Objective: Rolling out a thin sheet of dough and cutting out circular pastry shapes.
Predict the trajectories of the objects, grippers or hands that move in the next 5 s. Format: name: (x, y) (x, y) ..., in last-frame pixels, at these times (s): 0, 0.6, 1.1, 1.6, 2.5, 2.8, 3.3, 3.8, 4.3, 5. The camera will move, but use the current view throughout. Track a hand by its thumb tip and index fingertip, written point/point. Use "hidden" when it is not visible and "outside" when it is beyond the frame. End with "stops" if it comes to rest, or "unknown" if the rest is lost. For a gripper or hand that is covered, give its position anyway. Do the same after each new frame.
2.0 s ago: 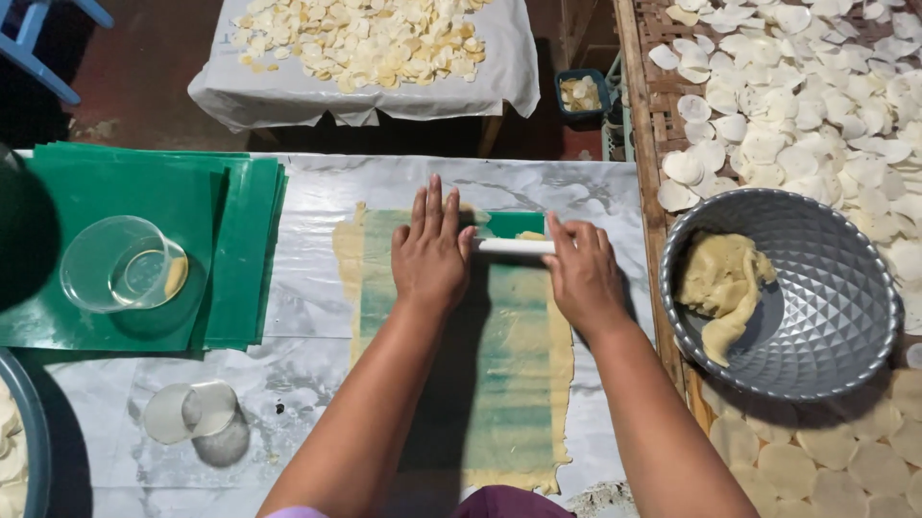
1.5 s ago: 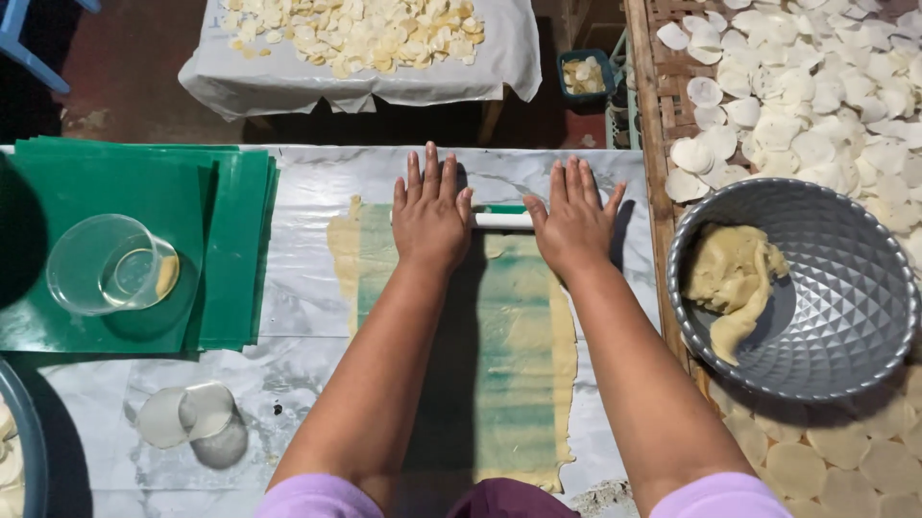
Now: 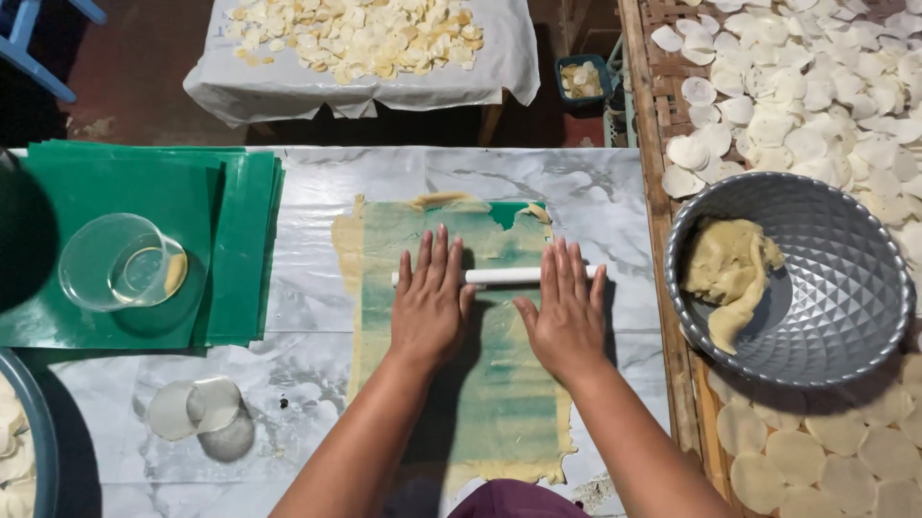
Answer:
white rolling pin: (498, 275) (493, 217) (488, 242) (486, 252) (489, 233) (486, 215) (471, 247) (454, 236) (452, 244) (459, 224)
left hand: (476, 285)/(459, 242) (469, 153)/(441, 124) (442, 207)/(420, 165) (452, 212)/(455, 184) (438, 227)/(427, 195) (442, 190)/(420, 163) (402, 254)/(386, 222) (405, 208)/(380, 181) (403, 224)/(382, 193) (400, 193)/(379, 154)
right hand: (514, 297)/(546, 249) (502, 164)/(533, 121) (504, 254)/(528, 206) (512, 272)/(513, 252) (492, 251)/(516, 206) (485, 196)/(519, 163) (500, 255)/(483, 236) (456, 222)/(477, 182) (453, 247)/(477, 199) (480, 235)/(470, 211)

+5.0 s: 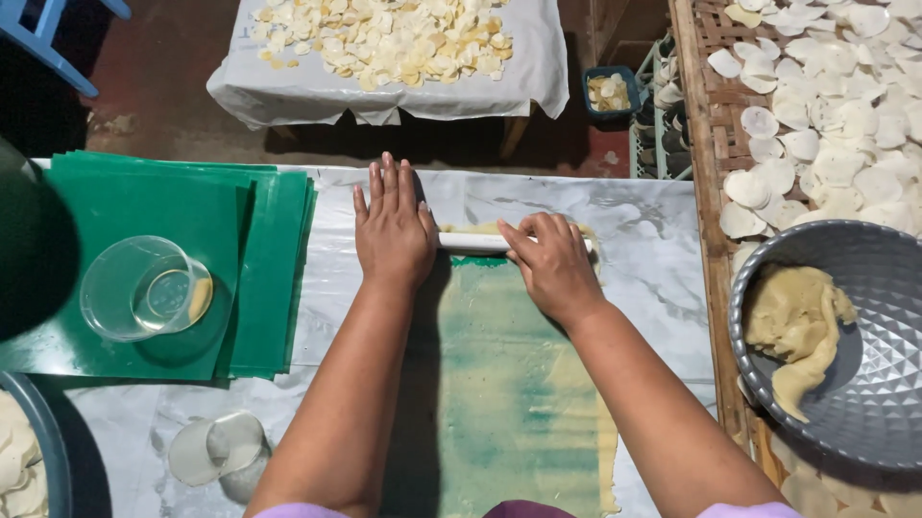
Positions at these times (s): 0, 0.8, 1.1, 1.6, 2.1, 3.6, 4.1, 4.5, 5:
white rolling pin: (487, 243) (486, 246) (484, 257) (484, 240) (482, 288) (536, 265) (533, 248) (537, 269) (532, 267)
left hand: (426, 208)/(404, 164) (427, 218)/(405, 180) (428, 239)/(407, 203) (431, 209)/(409, 177) (417, 289)/(415, 258) (501, 237)/(482, 201) (499, 214)/(474, 176) (499, 257)/(480, 219) (499, 260)/(483, 219)
right hand: (509, 255)/(499, 230) (510, 220)/(538, 182) (508, 246)/(531, 204) (498, 213)/(526, 174) (521, 306)/(501, 278) (563, 247)/(587, 210) (558, 219)/(589, 178) (564, 231)/(564, 220) (542, 237)/(536, 207)

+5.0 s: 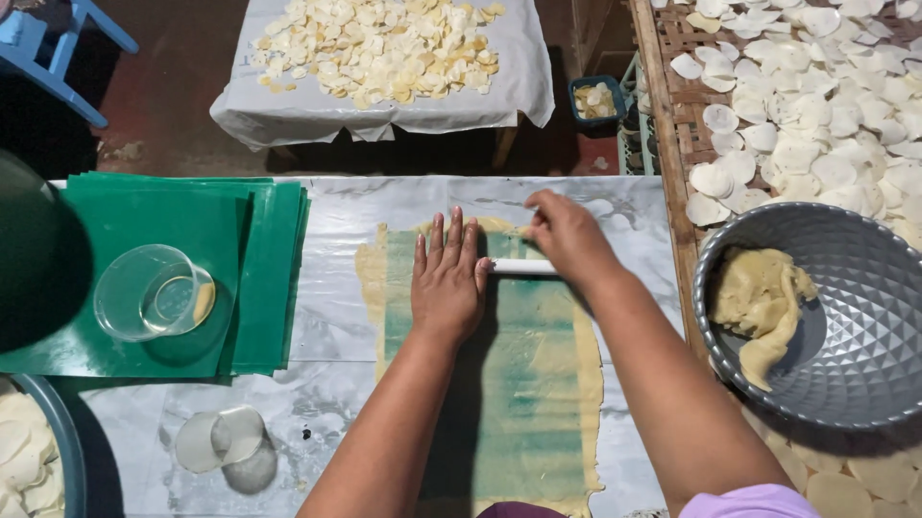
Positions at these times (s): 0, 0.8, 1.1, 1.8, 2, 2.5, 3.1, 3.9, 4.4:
white rolling pin: (521, 266) (526, 247) (524, 238) (524, 232) (524, 228) (520, 279) (524, 233) (516, 316) (521, 380)
left hand: (490, 261)/(473, 222) (491, 242)/(476, 209) (492, 227)/(480, 197) (493, 213)/(481, 183) (493, 203)/(478, 170) (475, 294)/(476, 256) (494, 204)/(476, 172) (474, 321)/(467, 290) (472, 347)/(452, 300)
right hand: (531, 237)/(524, 209) (560, 260)/(553, 239) (552, 250)/(541, 223) (545, 216)/(576, 184) (543, 200)/(575, 163) (570, 296)/(565, 273) (547, 206)/(569, 170) (581, 337)/(570, 313) (564, 352)/(590, 306)

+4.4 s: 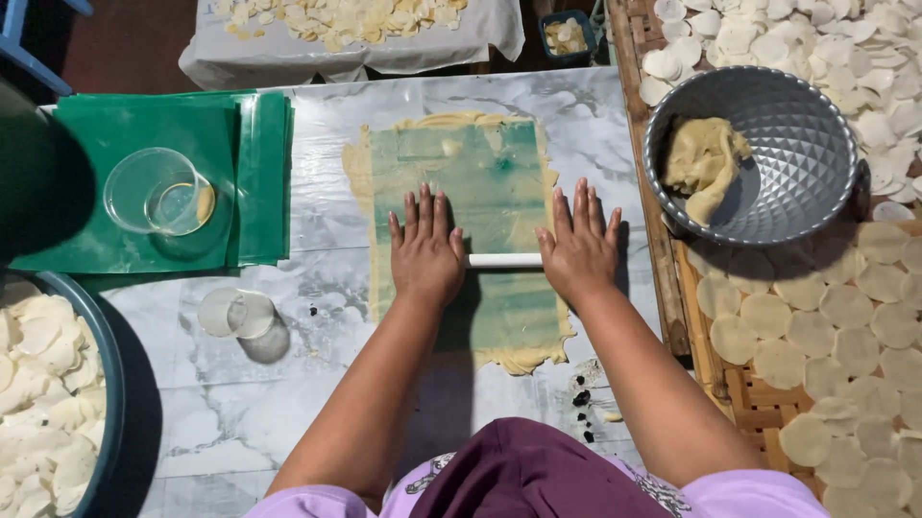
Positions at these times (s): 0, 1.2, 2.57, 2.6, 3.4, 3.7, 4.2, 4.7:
white rolling pin: (504, 259) (512, 360) (511, 243) (512, 239) (505, 196) (503, 190) (501, 181) (498, 195)
left hand: (461, 231)/(441, 197) (452, 372)/(462, 353) (477, 227)/(457, 196) (475, 218)/(456, 188) (464, 170)/(444, 140) (467, 154)/(441, 124) (461, 131)/(438, 101) (462, 172)/(446, 139)
right hand: (538, 230)/(557, 193) (571, 363)/(563, 337) (541, 232)/(567, 195) (540, 224)/(567, 187) (532, 174)/(558, 137) (522, 158)/(547, 121) (521, 141)/(546, 103) (524, 191)/(554, 152)

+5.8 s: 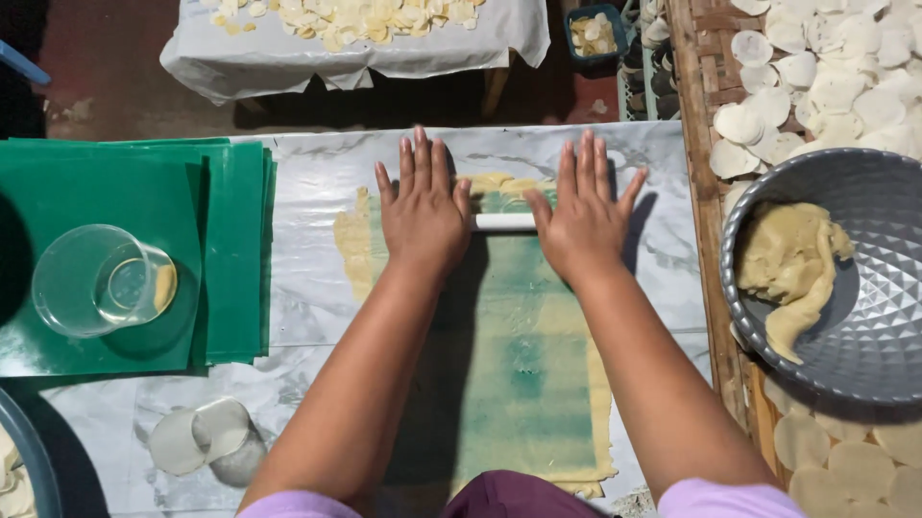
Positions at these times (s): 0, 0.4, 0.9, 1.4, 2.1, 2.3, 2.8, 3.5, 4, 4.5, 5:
white rolling pin: (506, 222) (508, 200) (507, 195) (505, 389) outside outside outside outside outside outside outside
small clear plastic cutter cup: (199, 435) (199, 435) (199, 435) (199, 435) (199, 435) (199, 435) (199, 435) (259, 328) (327, 321) (556, 436) (563, 429)
left hand: (465, 183)/(436, 140) (465, 141)/(432, 99) (404, 98)/(384, 73) (375, 282)/(344, 245) (457, 440)/(449, 389) (447, 469)/(430, 413) (276, 423)/(118, 471) (260, 388)/(107, 430) (360, 330)/(330, 293) (571, 473)/(575, 410) (576, 458)/(573, 397)
right hand: (527, 189)/(567, 142) (531, 145)/(562, 104) (586, 201)/(570, 189) (574, 352)/(586, 296) (577, 476)/(584, 426) (586, 487)/(580, 463) (666, 516)/(688, 484) outside/(695, 479) outside/(685, 480) (662, 515)/(695, 473) (661, 517)/(696, 471)

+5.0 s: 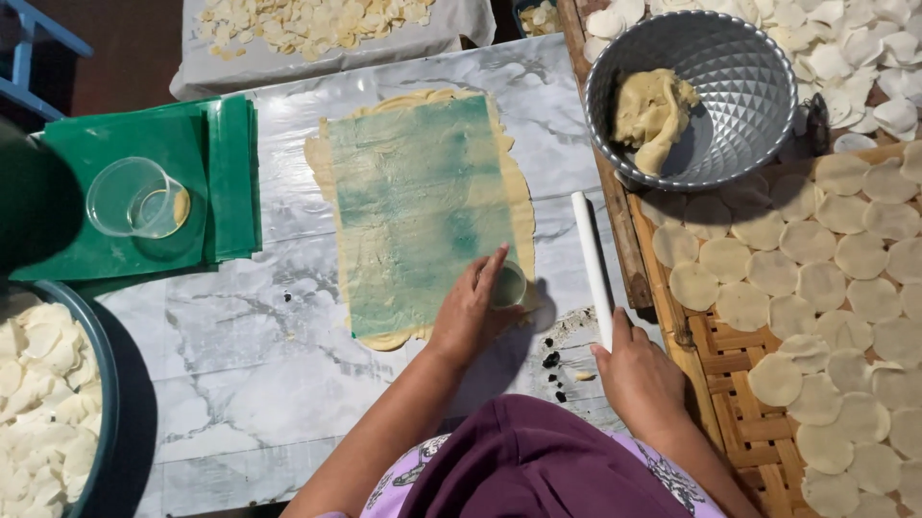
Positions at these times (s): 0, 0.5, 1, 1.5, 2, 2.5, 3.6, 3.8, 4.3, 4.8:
white rolling pin: (595, 278) (537, 285) stops
small clear plastic cutter cup: (503, 283) (492, 285) (495, 281) (509, 228) (498, 246) (495, 244) (494, 205) (493, 206) (485, 160) (485, 167)
left hand: (521, 315)/(502, 248) (330, 305)/(269, 289) (322, 306)/(277, 293) (322, 305)/(280, 293) (325, 307)/(282, 294) (325, 307)/(284, 294) stops
right hand: (593, 347)/(620, 310) (470, 299)/(482, 266) (474, 292)/(489, 268) (488, 233)/(506, 214) (475, 246)/(495, 226) (478, 243)/(498, 225) (473, 197)/(496, 184) (471, 199)/(494, 186) (461, 149)/(489, 140) (463, 148)/(486, 141)

